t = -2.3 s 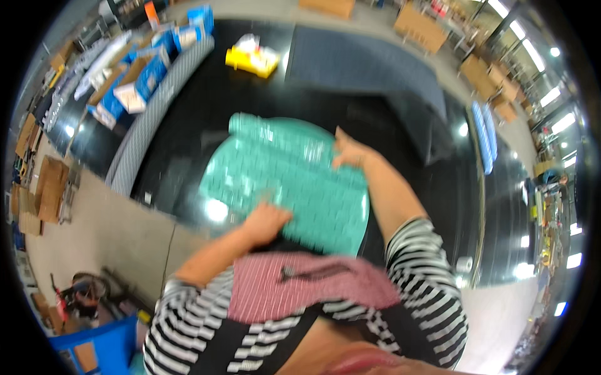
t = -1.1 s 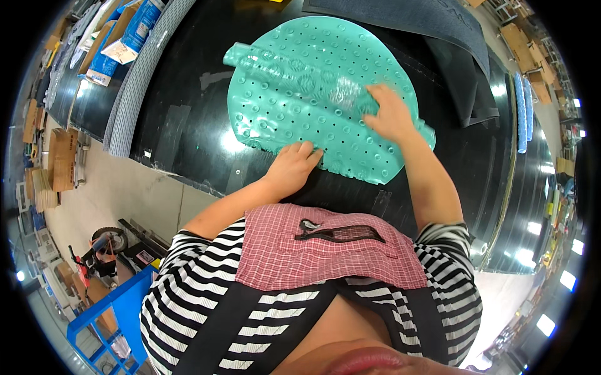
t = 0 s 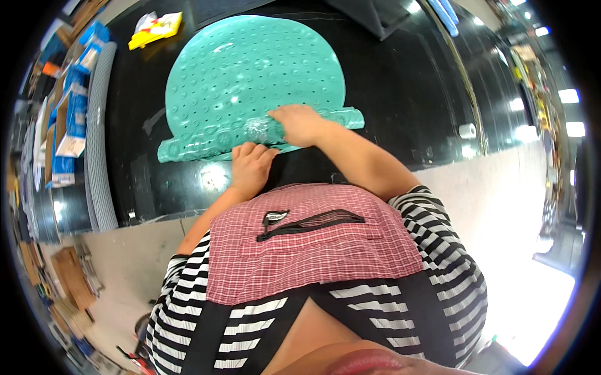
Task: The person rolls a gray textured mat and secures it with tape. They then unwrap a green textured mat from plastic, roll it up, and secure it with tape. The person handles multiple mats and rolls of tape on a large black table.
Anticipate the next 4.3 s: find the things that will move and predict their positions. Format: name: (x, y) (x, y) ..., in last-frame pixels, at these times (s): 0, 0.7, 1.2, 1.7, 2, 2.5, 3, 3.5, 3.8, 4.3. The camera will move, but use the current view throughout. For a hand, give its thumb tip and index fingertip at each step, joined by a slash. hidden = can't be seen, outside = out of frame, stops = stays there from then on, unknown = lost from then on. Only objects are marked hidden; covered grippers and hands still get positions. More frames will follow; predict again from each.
round green bath mat: (255, 84) (251, 87) (248, 86) (249, 89) (249, 88) (251, 85) (247, 87) (246, 84) (247, 80) (247, 76)
rolled green bath mat: (260, 132) (260, 135) (256, 133) (261, 139) (264, 138) (265, 136) (260, 132) (262, 124) (262, 118) (260, 111)
left hand: (273, 156)/(275, 152) (272, 157)/(269, 154) (270, 164)/(272, 158) (266, 171)/(273, 158) (266, 171)/(271, 158) (266, 166)/(268, 162) (264, 142)/(262, 139) (259, 127)/(252, 120) (258, 117)/(254, 106) (259, 112)/(250, 97)
right hand: (288, 137)/(272, 113) (295, 130)/(273, 116) (294, 128)/(274, 113) (302, 128)/(278, 116) (302, 124)/(279, 114) (298, 126)/(276, 115) (297, 129)/(282, 110) (284, 123)/(275, 103) (282, 117)/(274, 95) (276, 121)/(270, 92)

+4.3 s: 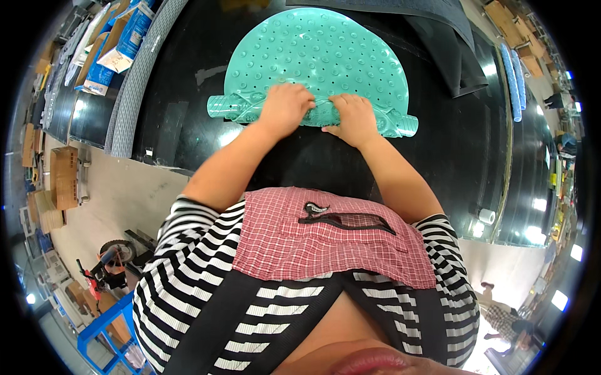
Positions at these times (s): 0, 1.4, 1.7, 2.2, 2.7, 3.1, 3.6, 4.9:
round green bath mat: (316, 73) (319, 44) (315, 41) (324, 41) (335, 138) (339, 136) (342, 136) (345, 147)
rolled green bath mat: (315, 112) (319, 61) hidden hidden hidden hidden hidden hidden
roll of clear wrapping tape: (486, 217) (486, 217) (486, 217) (486, 217) (486, 217) (486, 217) (486, 217) (367, 132)
left hand: (313, 113)/(311, 95) (319, 51)/(313, 40) (306, 69)/(313, 31) (305, 59)/(316, 29) (313, 164)/(327, 124) (322, 157)/(345, 116) (308, 152)/(330, 116) (358, 138)/(361, 135)
right hand: (326, 129)/(332, 99) (316, 75)/(328, 49) (316, 48)/(328, 30) (340, 61)/(332, 33) (348, 163)/(346, 129) (342, 160)/(347, 118) (492, 214)/(496, 211) (350, 125)/(345, 121)

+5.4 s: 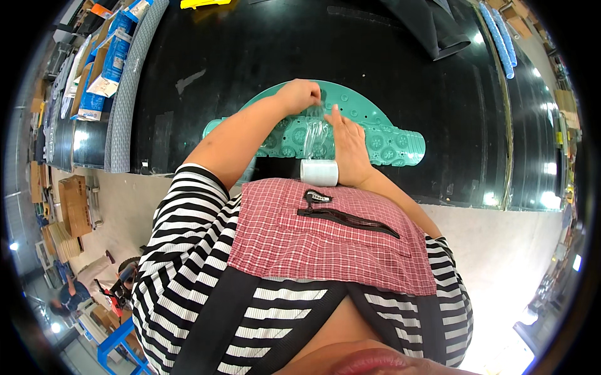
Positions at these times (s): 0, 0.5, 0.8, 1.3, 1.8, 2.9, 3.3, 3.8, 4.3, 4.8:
round green bath mat: (312, 131) (314, 119) (314, 85) (309, 57) (312, 34) (307, 27) (308, 14) (264, 32) (151, 91) (159, 91)
roll of clear wrapping tape: (319, 172) (316, 99) (320, 96) (316, 40) (315, 7) (313, 2) (307, 27) (412, 120) (437, 155) (472, 194)
left hand: (317, 106)/(314, 101) (297, 115)/(296, 89) (306, 113)/(307, 72) (296, 45)/(301, 34) (298, 52)/(306, 24) (301, 51)/(298, 16) (297, 27)/(300, 6) (266, 46)/(253, 23) (164, 101)/(140, 95) (282, 140)/(278, 115)
right hand: (329, 147)/(336, 107) (321, 95)/(315, 75) (319, 94)/(314, 80) (320, 41)/(315, 35) (318, 12)/(315, 9) (314, 6)/(312, 0) (310, 29)/(306, 19) (410, 118)/(406, 114) (442, 157)/(438, 154) (475, 194)/(469, 193)

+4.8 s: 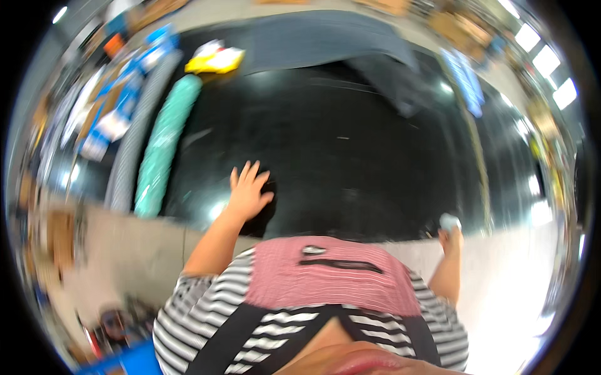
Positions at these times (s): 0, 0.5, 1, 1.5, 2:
roll of clear wrapping tape: (450, 223) (482, 205) (477, 200) (475, 205) hidden
left hand: (268, 195)/(265, 172) (378, 236)/(382, 216) (426, 220)/(430, 206) (456, 198)/(458, 186) (453, 204)/(456, 193)
right hand: (453, 222)/(448, 224) (481, 203)/(477, 208) (477, 198)/(475, 206) (475, 135)/(476, 134) (460, 92)/(460, 87)

